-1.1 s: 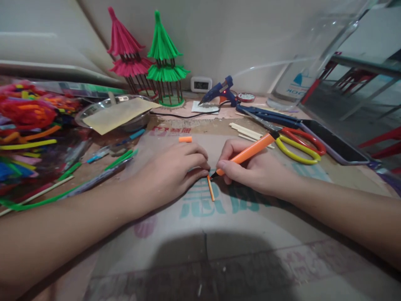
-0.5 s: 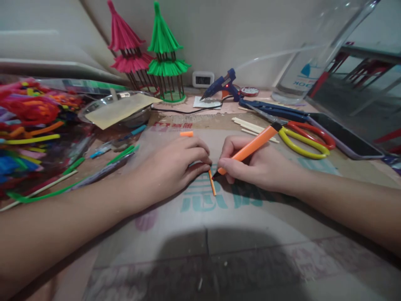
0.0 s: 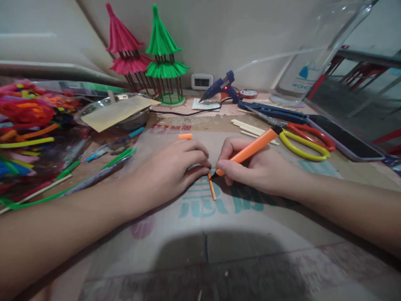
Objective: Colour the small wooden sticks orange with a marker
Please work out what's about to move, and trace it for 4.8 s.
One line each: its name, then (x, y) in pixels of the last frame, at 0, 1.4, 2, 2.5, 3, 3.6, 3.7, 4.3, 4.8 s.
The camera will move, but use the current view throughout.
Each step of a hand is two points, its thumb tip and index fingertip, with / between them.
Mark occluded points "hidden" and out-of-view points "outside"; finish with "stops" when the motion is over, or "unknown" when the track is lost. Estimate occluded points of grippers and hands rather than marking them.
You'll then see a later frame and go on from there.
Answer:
orange marker: (247, 152) (248, 165) (250, 163) (249, 161) (246, 151) (245, 152) (245, 150) (246, 151) (245, 159)
right hand: (216, 167)/(226, 172) (217, 190)/(231, 189) (216, 185)/(229, 184) (217, 184)/(230, 184) (214, 164)/(224, 169) (212, 166)/(224, 171) (213, 162)/(223, 168) (213, 165)/(223, 169) (213, 178)/(224, 178)

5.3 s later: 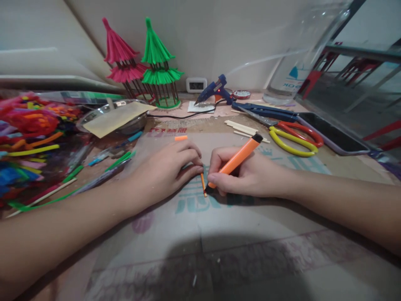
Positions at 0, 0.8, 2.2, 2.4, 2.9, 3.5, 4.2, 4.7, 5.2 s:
orange marker: (234, 162) (234, 163) (232, 153) (231, 151) (231, 150) (230, 153) (229, 152) (231, 156) (231, 164)
right hand: (206, 183)/(218, 181) (208, 185)/(217, 183) (204, 169)/(215, 173) (204, 166)/(213, 169) (204, 164)/(213, 167) (203, 169)/(213, 172) (203, 167)/(213, 170) (202, 177)/(214, 174) (203, 188)/(215, 183)

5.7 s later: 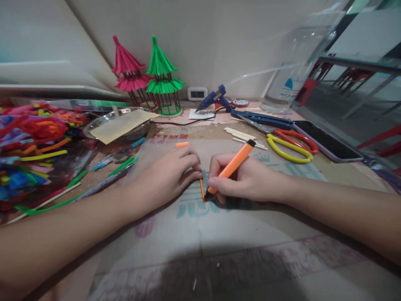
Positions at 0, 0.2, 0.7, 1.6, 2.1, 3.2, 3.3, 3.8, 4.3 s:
orange marker: (231, 168) (230, 170) (233, 157) (235, 153) (230, 155) (257, 117) (256, 117) (245, 134) (238, 141)
small wooden stick: (202, 190) (202, 190) (205, 188) (206, 183) (205, 186) (195, 146) (194, 144) (197, 136) (181, 133)
left hand: (201, 173)/(194, 178) (201, 173)/(195, 178) (201, 172)/(201, 177) (201, 169)/(205, 165) (199, 169)/(196, 176) (189, 162)/(194, 138) (186, 157)/(189, 135) (187, 160)/(193, 149) (188, 160)/(191, 151)
right hand: (204, 189)/(214, 187) (204, 190)/(214, 189) (206, 169)/(216, 174) (209, 164)/(218, 168) (205, 167)/(214, 170) (248, 126)/(249, 118) (249, 128)/(249, 121) (248, 146)/(241, 139) (239, 153)/(235, 147)

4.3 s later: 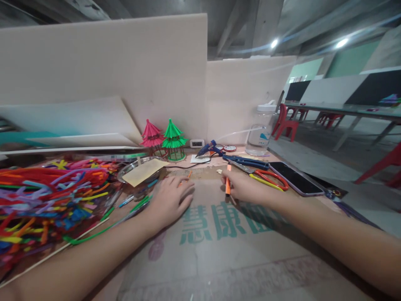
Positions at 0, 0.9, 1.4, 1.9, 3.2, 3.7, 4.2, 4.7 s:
orange marker: (228, 181) (215, 205) (221, 190) (218, 190) (228, 184) (227, 184) (220, 184) (219, 185)
small wooden stick: hidden (209, 226) hidden hidden (211, 213) stops
left hand: (192, 197)/(195, 189) (203, 211)/(206, 199) (225, 287)/(240, 267) unknown
right hand: (230, 191)/(226, 186) (213, 216)/(209, 220) (218, 198)/(217, 197) (217, 198)/(214, 197) (214, 182)/(210, 189) (213, 187)/(217, 190) (211, 189)/(213, 189) (210, 189)/(213, 189)

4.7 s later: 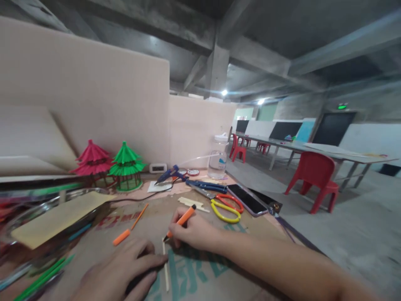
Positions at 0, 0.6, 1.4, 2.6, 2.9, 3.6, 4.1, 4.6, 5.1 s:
right hand: (171, 229)/(174, 228) (173, 228)/(179, 231) (173, 227)/(178, 231) (171, 229)/(178, 234) (172, 232)/(178, 235) (172, 229)/(177, 232) (172, 227)/(177, 230) (171, 229)/(177, 232) (171, 235)/(178, 236)

